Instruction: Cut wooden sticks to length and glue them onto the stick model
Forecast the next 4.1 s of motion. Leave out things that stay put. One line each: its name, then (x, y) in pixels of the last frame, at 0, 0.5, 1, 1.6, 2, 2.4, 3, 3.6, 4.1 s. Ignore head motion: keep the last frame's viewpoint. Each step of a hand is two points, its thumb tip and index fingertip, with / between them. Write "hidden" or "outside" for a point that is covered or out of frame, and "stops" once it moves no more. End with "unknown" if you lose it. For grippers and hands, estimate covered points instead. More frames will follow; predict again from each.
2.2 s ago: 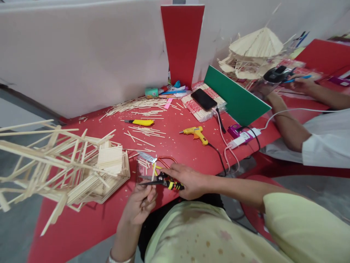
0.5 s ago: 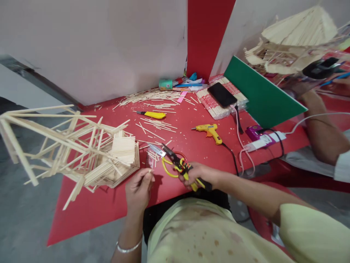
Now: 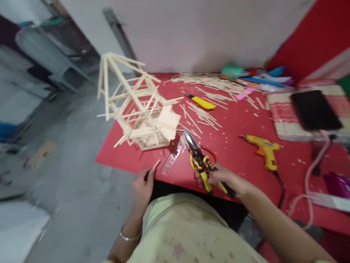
yellow and black cutting pliers: (202, 164) (192, 177) stops
right hand: (211, 181)/(201, 174) (206, 187)/(189, 186) (206, 188)/(192, 188) (206, 187)/(189, 186) (206, 187)/(190, 186) (206, 187)/(189, 185) (206, 187)/(192, 187) stops

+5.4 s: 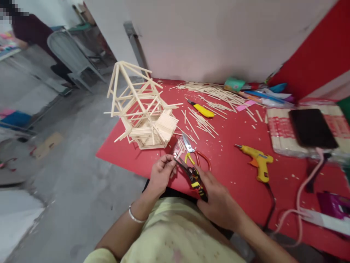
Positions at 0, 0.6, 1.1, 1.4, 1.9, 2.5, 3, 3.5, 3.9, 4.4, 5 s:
yellow and black cutting pliers: (194, 178) (198, 174) (200, 178) (202, 180) (204, 177) (207, 167) (195, 176) (218, 181) (218, 179) (220, 183) (189, 182)
thin wooden stick: (178, 156) (190, 156) (192, 160) (193, 163) (191, 155) (187, 150) (184, 146) hidden hidden hidden hidden
thin wooden stick: hidden hidden hidden hidden hidden hidden hidden hidden hidden (249, 134) (146, 180)
left hand: (176, 160)/(175, 162) (185, 161)/(187, 163) (187, 165)/(185, 171) (185, 169)/(186, 174) (184, 160)/(187, 165) (192, 140)/(193, 144) (186, 146)/(190, 144) (193, 139)/(197, 140) (205, 133)/(203, 133) (245, 142)/(252, 137) (154, 172)/(155, 171)
right hand: (201, 199)/(194, 165) (201, 188)/(199, 159) (206, 193)/(199, 162) (207, 193)/(199, 163) (211, 199)/(199, 166) (213, 181)/(202, 166) (200, 193)/(189, 177) (229, 204)/(218, 194) (228, 203)/(209, 184) (229, 202)/(220, 195) (199, 198)/(191, 193)

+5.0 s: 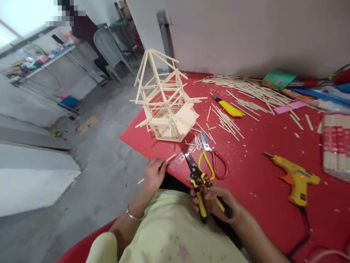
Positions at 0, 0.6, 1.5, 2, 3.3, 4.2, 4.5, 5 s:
yellow and black cutting pliers: (200, 180) (193, 176) stops
right hand: (209, 199)/(200, 191) (204, 191)/(193, 182) (204, 189)/(192, 182) (204, 190)/(192, 181) (205, 190)/(191, 181) (205, 190)/(188, 181) (205, 190)/(189, 181) (204, 195)/(191, 185)

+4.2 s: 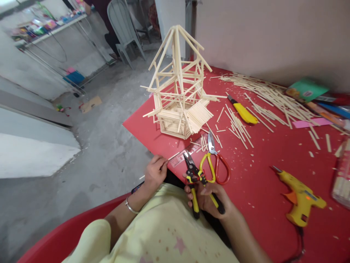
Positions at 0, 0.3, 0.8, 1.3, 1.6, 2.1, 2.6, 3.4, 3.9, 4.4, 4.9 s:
yellow and black cutting pliers: (195, 177) (195, 177) (195, 178) (202, 184) (207, 186) (209, 182) (212, 185) (226, 176) (194, 173) stops
thin wooden stick: (161, 165) (161, 165) (160, 164) (191, 155) (199, 157) (207, 159) (211, 165) (190, 154) (167, 155) (170, 157) (171, 158)
left hand: (166, 162)/(169, 161) (166, 162)/(169, 162) (166, 160)/(168, 160) (186, 158)/(185, 158) (193, 159)/(192, 160) (199, 161)/(197, 164) (202, 166)/(195, 174) (194, 156)/(195, 158) (165, 156)/(168, 156) (166, 160)/(169, 158) (167, 161)/(170, 161)
right hand: (206, 194)/(189, 181) (205, 194)/(190, 181) (204, 199)/(191, 185) (206, 212)/(204, 173) (208, 212)/(208, 174) (209, 204)/(211, 168) (214, 207)/(213, 169) (226, 203)/(214, 173) (204, 190)/(193, 182) (200, 192)/(191, 184) (200, 192)/(189, 183)

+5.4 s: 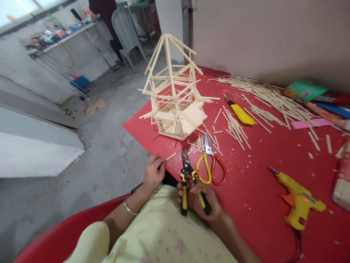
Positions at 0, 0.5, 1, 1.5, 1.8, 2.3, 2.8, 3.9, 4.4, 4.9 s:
yellow and black cutting pliers: (189, 175) (189, 175) (189, 175) (189, 175) (189, 176) (189, 175) (189, 176) (206, 188) (212, 191) (210, 192)
thin wooden stick: (169, 159) (169, 158) (169, 158) (169, 158) (169, 158) (169, 158) (169, 156) (209, 168) (211, 170) (209, 171)
left hand: (164, 162)/(167, 162) (165, 161)/(168, 161) (164, 161)/(167, 162) (164, 161)/(167, 162) (164, 162)/(167, 162) (164, 162)/(167, 162) (163, 160)/(166, 160) (197, 167)/(195, 168) (201, 172)/(200, 179) (196, 174)/(195, 181)
right hand: (194, 191)/(183, 184) (195, 191)/(184, 183) (195, 192)/(184, 183) (195, 192)/(185, 181) (194, 192)/(184, 182) (193, 188)/(182, 183) (194, 195)/(182, 186) (203, 213)/(207, 176) (212, 215)/(213, 176) (214, 219)/(213, 176)

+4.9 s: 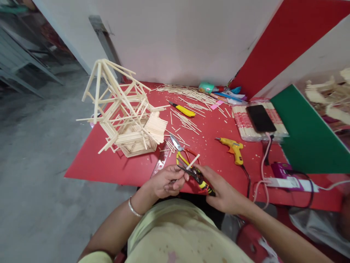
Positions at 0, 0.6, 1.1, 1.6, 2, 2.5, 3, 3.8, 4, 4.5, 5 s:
yellow and black cutting pliers: (199, 179) (202, 184) (183, 161) (178, 181) stops
thin wooden stick: (192, 164) (185, 159) (145, 172) (149, 176) stops
left hand: (185, 172)/(187, 179) (180, 165)/(181, 172) (143, 175)/(147, 172) (145, 188)/(146, 179) (147, 186)/(148, 180) (147, 186)/(149, 186) stops
right hand: (211, 197)/(195, 166) (213, 206)/(192, 182) (191, 173)/(177, 165) (192, 189)/(173, 188) (192, 190)/(180, 189) (193, 189)/(181, 189) (192, 189)/(179, 188) stops

